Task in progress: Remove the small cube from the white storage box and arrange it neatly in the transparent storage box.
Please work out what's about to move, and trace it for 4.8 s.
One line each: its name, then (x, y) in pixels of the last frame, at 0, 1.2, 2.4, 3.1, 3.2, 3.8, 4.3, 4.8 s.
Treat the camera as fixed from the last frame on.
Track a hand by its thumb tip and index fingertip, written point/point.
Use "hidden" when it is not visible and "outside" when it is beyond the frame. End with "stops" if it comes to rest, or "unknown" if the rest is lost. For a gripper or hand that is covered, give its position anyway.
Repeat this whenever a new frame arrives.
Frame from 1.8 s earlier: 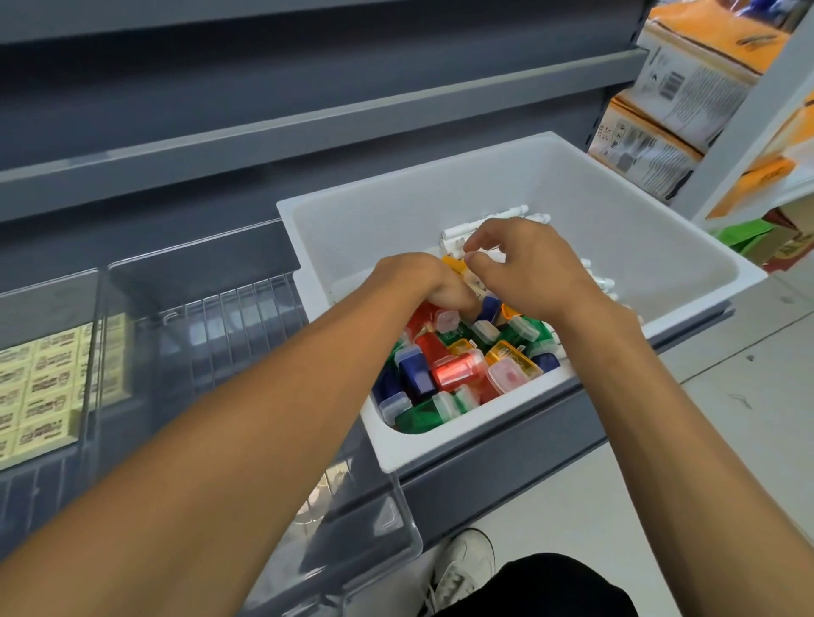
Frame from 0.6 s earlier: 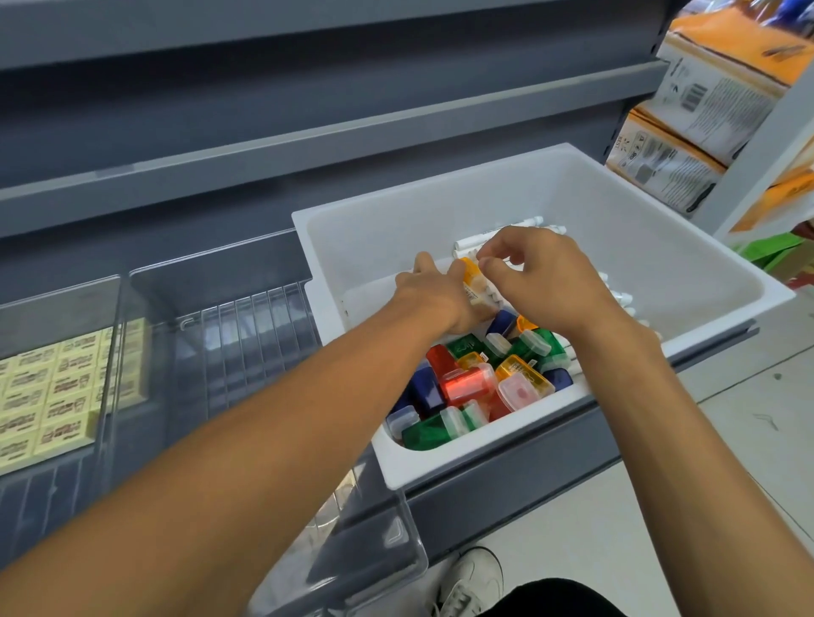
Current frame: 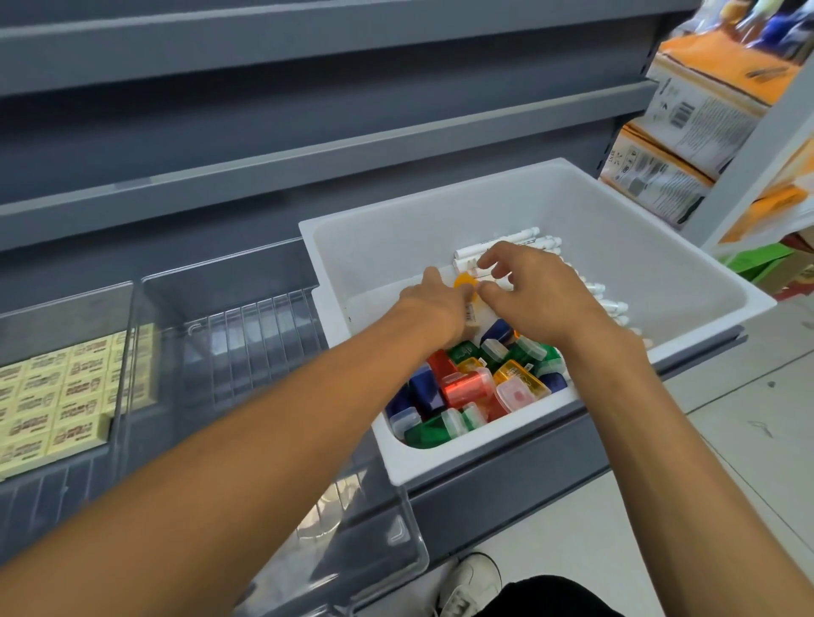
small pale yellow eraser block: hidden (432, 216) outside outside outside outside outside (59, 439)
small pale yellow eraser block: hidden (413, 301) outside outside outside outside hidden hidden
small pale yellow eraser block: hidden (398, 244) outside outside outside outside outside hidden
left hand: (468, 330)/(468, 288) (451, 237)/(437, 221) outside outside outside outside outside outside
right hand: (476, 279)/(477, 258) (452, 219)/(440, 209) outside outside outside outside outside (50, 436)/(64, 404)

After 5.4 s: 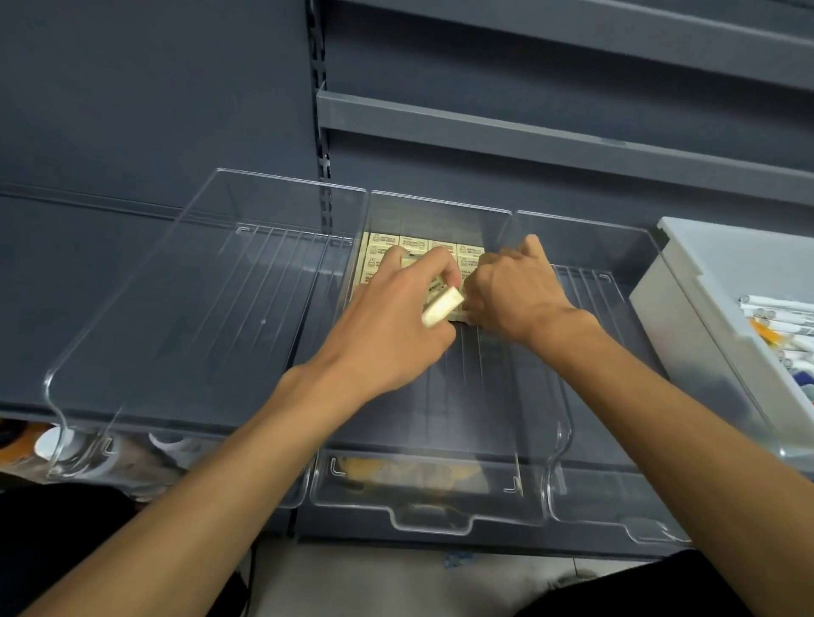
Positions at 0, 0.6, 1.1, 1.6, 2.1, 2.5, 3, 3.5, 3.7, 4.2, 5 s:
small pale yellow eraser block: (443, 307) (430, 297) (415, 304) (402, 300) (390, 319) hidden hidden hidden hidden hidden (381, 320)
small pale yellow eraser block: hidden hidden (407, 277) (366, 272) (350, 271) (353, 271) (396, 273) (429, 297) (439, 302) (444, 323) (409, 326)
small pale yellow eraser block: hidden hidden (382, 373) (355, 360) (334, 370) (335, 372) (380, 359) (392, 362) (391, 364) (387, 350) (361, 343)
small pale yellow eraser block: hidden hidden (384, 288) (346, 283) (331, 281) (334, 281) (374, 280) (397, 283) (401, 282) (383, 273) (357, 261)
small red bottle: hidden hidden (384, 309) (342, 302) (329, 307) (330, 306) (368, 302) hidden hidden hidden (350, 276)
left hand: (444, 321)/(462, 286) (442, 310)/(452, 270) (435, 322)/(429, 276) (405, 306)/(390, 264) (371, 310)/(373, 270) (373, 309)/(373, 269) (410, 294)/(422, 261) (424, 309)/(430, 274) (432, 311)/(440, 269) (411, 300)/(419, 263) (379, 274)/(383, 251)
right hand: (468, 301)/(480, 299) (447, 291)/(443, 272) (429, 288)/(428, 279) (394, 319)/(401, 294) (371, 325)/(386, 316) (371, 315)/(386, 300) (432, 298)/(423, 280) (420, 335)/(426, 289) (427, 331)/(453, 290) (426, 336)/(459, 317) (410, 333)/(422, 310)

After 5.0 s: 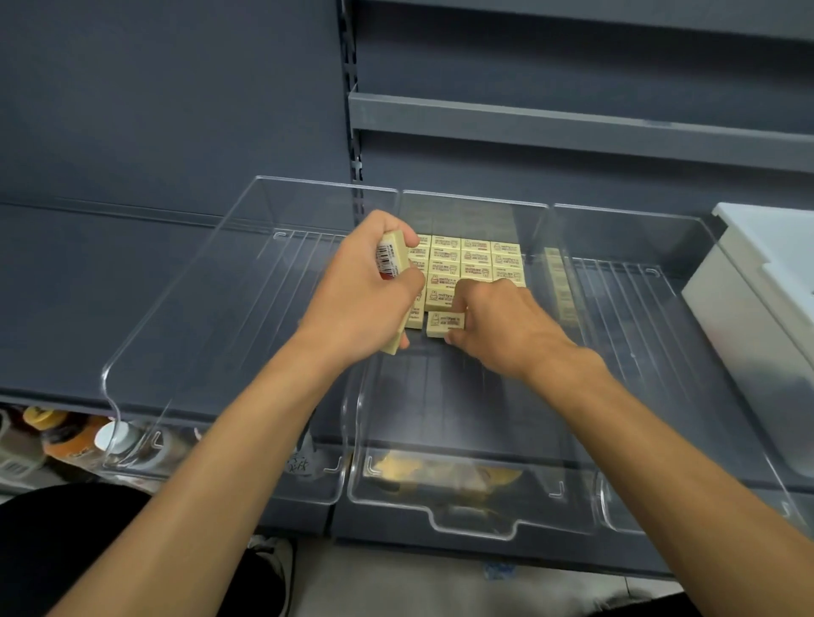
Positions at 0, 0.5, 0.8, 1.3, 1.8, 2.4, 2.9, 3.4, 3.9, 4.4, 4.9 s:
small pale yellow eraser block: (396, 338) (408, 351) (421, 365) (442, 345) (484, 341) hidden hidden (483, 326) (470, 324) hidden hidden
small pale yellow eraser block: (390, 256) (405, 264) (414, 276) (425, 266) (425, 266) (456, 281) (455, 276) (457, 265) (463, 269) (481, 305) (490, 325)
small red bottle: (384, 271) (401, 285) (408, 300) (420, 310) (432, 319) (436, 310) (440, 302) (434, 300) (439, 306) (448, 319) hidden
left hand: (413, 269)/(416, 245) (424, 274)/(428, 250) (436, 291)/(441, 264) (446, 282)/(452, 264) (448, 283)/(455, 261) (502, 286)/(474, 284) (501, 287)/(468, 276) (468, 276)/(471, 267) (481, 284)/(480, 271) (497, 321)/(494, 289) (487, 342)/(498, 312)
right hand: (445, 331)/(456, 308) (431, 316)/(452, 297) (440, 329)/(447, 311) (434, 389)/(445, 321) (470, 361)/(476, 319) (484, 308)/(500, 303) (480, 303)/(485, 297) (468, 335)/(488, 314) (475, 323)/(485, 314) (526, 300)/(499, 282) (482, 349)/(487, 300)

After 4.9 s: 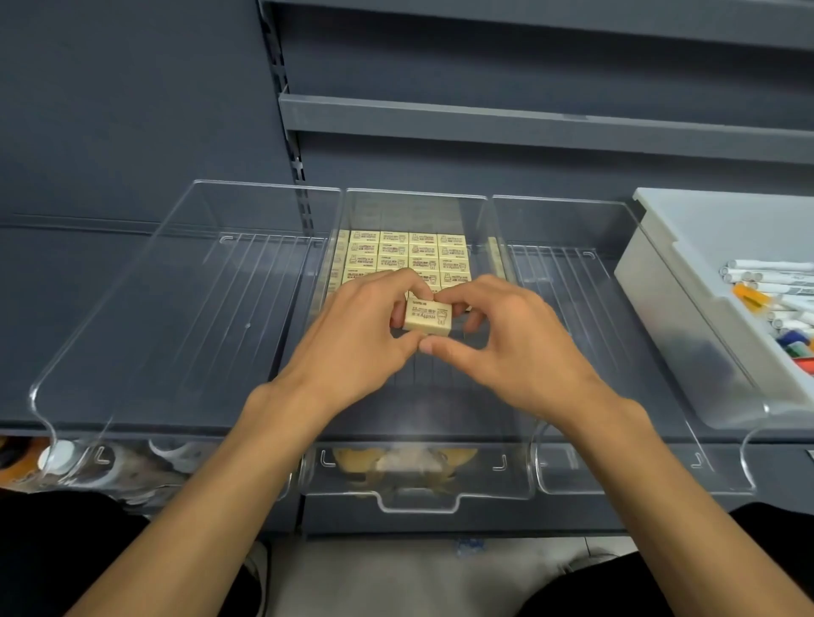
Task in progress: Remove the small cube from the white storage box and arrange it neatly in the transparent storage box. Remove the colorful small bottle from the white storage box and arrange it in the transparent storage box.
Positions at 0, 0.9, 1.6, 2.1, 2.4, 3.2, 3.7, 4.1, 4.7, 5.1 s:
small pale yellow eraser block: (427, 315) (448, 314) (446, 313) (463, 309) hidden hidden hidden hidden hidden hidden
left hand: (426, 331)/(434, 302) (423, 310)/(419, 344) (428, 314)/(427, 344) (436, 315)/(432, 346) (527, 323)/(535, 337) (803, 314)/(799, 300) (783, 368)/(734, 345) outside/(803, 352) outside/(783, 355) outside/(766, 362)
right hand: (418, 338)/(424, 292) (449, 309)/(464, 301) (462, 303)/(466, 288) (443, 300)/(452, 283) (579, 304)/(577, 273) outside outside outside outside outside

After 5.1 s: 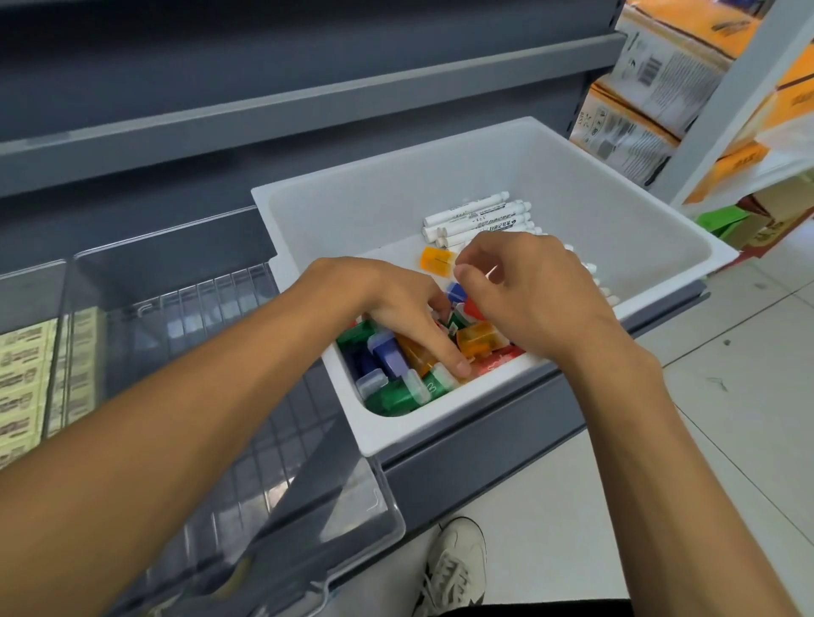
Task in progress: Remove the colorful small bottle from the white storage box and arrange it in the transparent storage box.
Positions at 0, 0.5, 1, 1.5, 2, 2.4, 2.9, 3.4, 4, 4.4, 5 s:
small orange bottle with clear cap: hidden hidden hidden hidden (432, 269) (318, 174) outside outside outside outside outside
small green bottle with clear cap: hidden hidden hidden hidden (438, 224) (306, 110) outside outside outside outside outside
bunch of red, blue and green small bottles: hidden hidden hidden hidden (370, 284) (286, 245) outside outside outside outside outside
left hand: (474, 368)/(451, 332) (469, 363)/(441, 346) (465, 346)/(441, 338) (457, 336)/(426, 347) (466, 227)/(438, 237) (298, 101)/(303, 153) outside outside outside outside outside
right hand: (455, 262)/(451, 265) (458, 263)/(451, 264) (460, 267)/(454, 269) (433, 256)/(428, 262) (522, 161)/(484, 174) (440, 139)/(405, 152) (87, 251)/(77, 258) outside outside outside outside

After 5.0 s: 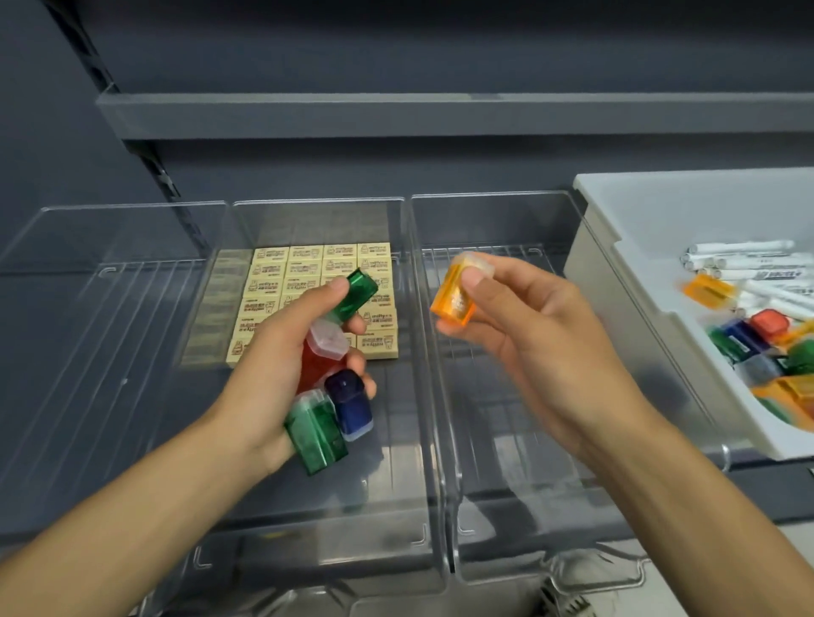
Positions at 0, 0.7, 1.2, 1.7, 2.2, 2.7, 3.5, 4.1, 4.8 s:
small orange bottle with clear cap: (460, 289) (429, 238) (428, 236) (422, 240) stops
small green bottle with clear cap: (354, 294) (337, 279) (345, 285) (352, 284) (388, 323) (389, 310) (426, 275) (471, 243) (458, 251)
bunch of red, blue and green small bottles: (328, 396) (315, 374) (323, 382) (332, 385) (331, 455) (319, 437) (324, 424) (327, 403) (331, 408)
left hand: (355, 281)/(364, 297) (340, 264)/(348, 288) (348, 271)/(354, 291) (353, 273)/(361, 294) (380, 312)/(397, 345) (370, 304)/(374, 350) (364, 306)/(384, 332) (359, 298)/(369, 321) (370, 319)/(373, 326)
right hand: (466, 277)/(445, 269) (427, 246)/(436, 230) (428, 248)/(436, 233) (413, 281)/(411, 288) (375, 346)/(374, 300) (386, 324)/(387, 296) (433, 291)/(413, 265) (452, 255)/(473, 253) (446, 268)/(446, 249)

